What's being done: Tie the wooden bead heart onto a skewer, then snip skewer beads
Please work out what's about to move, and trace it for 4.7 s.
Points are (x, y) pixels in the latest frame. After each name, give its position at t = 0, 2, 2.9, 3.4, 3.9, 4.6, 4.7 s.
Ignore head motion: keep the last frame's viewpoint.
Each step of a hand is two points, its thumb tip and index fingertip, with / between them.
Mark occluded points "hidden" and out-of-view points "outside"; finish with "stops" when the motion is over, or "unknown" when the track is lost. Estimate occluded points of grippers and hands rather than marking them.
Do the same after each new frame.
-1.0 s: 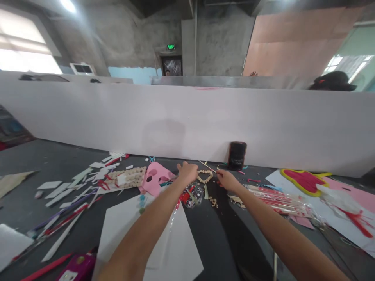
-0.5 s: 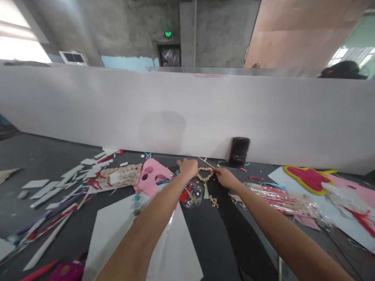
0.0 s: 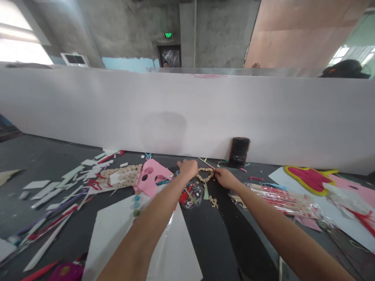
bare wooden skewer: (281, 269) (281, 269) (281, 269) (284, 252) (236, 250) outside outside
left hand: (197, 170)/(194, 168) (198, 172)/(196, 169) (254, 263)/(250, 241) (281, 272)/(279, 272) (240, 269)/(238, 259) outside outside
right hand: (211, 176)/(212, 173) (213, 177)/(213, 174) outside outside outside outside outside

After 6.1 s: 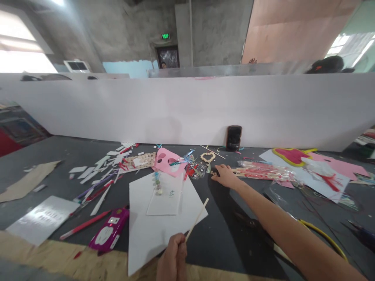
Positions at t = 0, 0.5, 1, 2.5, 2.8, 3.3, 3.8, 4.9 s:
bare wooden skewer: (196, 220) (202, 218) (214, 213) (214, 222) (216, 220) (231, 232) (221, 237) (232, 234)
pruning shears with red and cream handles: (258, 230) (258, 230) (258, 230) (258, 230) (258, 230) (258, 230) (258, 230) (288, 225)
scissors with red and yellow handles: (300, 225) (300, 225) (300, 225) (300, 225) (300, 225) (305, 234) hidden (327, 211)
bundle of skewers in red and clear wrappers: (264, 171) (264, 171) (264, 171) (254, 173) (257, 166) (261, 168) stops
small pile of cut wooden beads: (214, 174) (211, 179) (207, 186) hidden hidden hidden hidden hidden
left hand: (182, 240)/(186, 243) (191, 235)/(190, 230) (195, 222)/(195, 217) (207, 238)/(203, 230) (204, 241)/(205, 233) (215, 249)/(215, 243) (207, 253)/(206, 242) (218, 239)/(216, 235)
right hand: (213, 175)/(213, 169) (208, 180)/(208, 176) (208, 187)/(208, 180) (270, 178)/(269, 171) (277, 175)/(278, 168) (317, 247)/(305, 231) unknown

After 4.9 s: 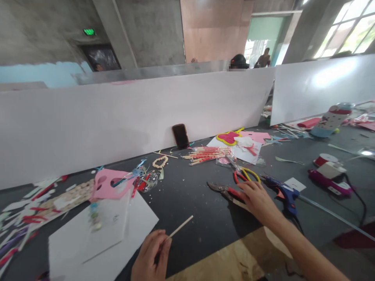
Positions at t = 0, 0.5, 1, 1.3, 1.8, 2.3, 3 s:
bare wooden skewer: (178, 229) (181, 231) (184, 233) (184, 234) (184, 234) (182, 231) (179, 221)
right hand: (239, 191)/(235, 186) (225, 171)/(226, 166) (223, 169)/(224, 163) (227, 172)/(218, 169) (221, 168)/(220, 161) (232, 170)/(226, 168) (251, 202)/(249, 204)

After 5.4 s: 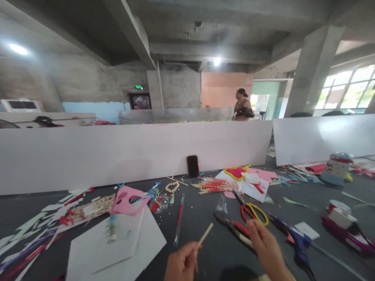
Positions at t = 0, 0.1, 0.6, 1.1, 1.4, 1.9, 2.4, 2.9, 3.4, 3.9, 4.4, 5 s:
bare wooden skewer: (203, 238) (193, 239) (188, 244) (198, 229) (196, 226) (186, 217) (182, 224) (184, 229) (185, 234) (178, 242) (176, 245) (175, 247)
pruning shears with red and cream handles: (234, 228) (234, 228) (233, 229) (221, 231) (213, 232) (213, 222) (202, 231) (204, 234) stops
left hand: (198, 247)/(202, 249) (189, 248)/(192, 249) (186, 248)/(189, 255) (208, 235)/(205, 229) (205, 237)/(203, 226) (187, 217)/(192, 218) (184, 221)/(189, 223) (187, 225)/(191, 235) (190, 230)/(192, 247) (192, 230)/(197, 229) (192, 229)/(198, 232) (191, 231)/(196, 238)
right hand: (248, 222)/(248, 233) (265, 217)/(264, 231) (237, 234)/(235, 227) (227, 227)/(226, 239) (212, 248)/(206, 243) (218, 244)/(210, 225) (216, 257)/(200, 234) (217, 258)/(203, 243) (210, 249)/(206, 224) (213, 249)/(208, 224) (214, 252)/(208, 221) (212, 253)/(208, 221)

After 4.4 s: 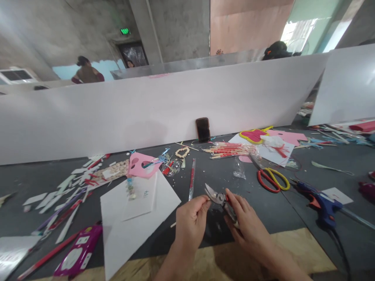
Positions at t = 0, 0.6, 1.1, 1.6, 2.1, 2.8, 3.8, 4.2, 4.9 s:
bare wooden skewer: (191, 212) (190, 214) (195, 216) (192, 200) (194, 201) (190, 201) (189, 201) (191, 202) (192, 203)
pruning shears with red and cream handles: (224, 205) (225, 205) (225, 206) (236, 191) (237, 198) (237, 198) (237, 198) (238, 197) (251, 191)
left hand: (208, 200)/(215, 201) (207, 201)/(213, 206) (211, 202)/(216, 207) (202, 193)/(206, 192) (204, 198)/(208, 197) (204, 198)/(208, 196) (201, 196)/(205, 191) (202, 198)/(207, 193) (203, 198)/(209, 194)
right hand: (230, 215)/(226, 189) (229, 217)/(226, 190) (229, 215)/(222, 194) (243, 201)/(235, 188) (232, 163)/(232, 158) (230, 157)/(231, 153) (223, 202)/(218, 197) (242, 205)/(242, 203) (249, 200)/(257, 208)

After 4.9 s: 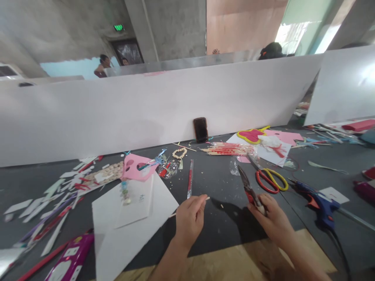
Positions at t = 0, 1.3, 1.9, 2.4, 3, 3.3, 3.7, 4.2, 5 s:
bare wooden skewer: (190, 207) (207, 209) (202, 211) (204, 218) (198, 224) (200, 223) (197, 225) stops
pruning shears with red and cream handles: (251, 193) (239, 212) (234, 216) (234, 219) (234, 218) (234, 219) (233, 219) stops
left hand: (202, 202)/(208, 197) (217, 200)/(219, 202) (213, 205)/(217, 210) (217, 210)/(219, 223) (216, 210)/(221, 216) (216, 212)/(222, 220) (215, 210)/(220, 215) (214, 209)/(216, 216) (213, 207)/(217, 214)
right hand: (249, 202)/(257, 210) (243, 227)/(238, 220) (239, 229)/(235, 226) (238, 228)/(235, 205) (241, 228)/(235, 204) (240, 230)/(234, 205) (244, 232)/(233, 209) (242, 230)/(232, 205) (244, 235)/(230, 209)

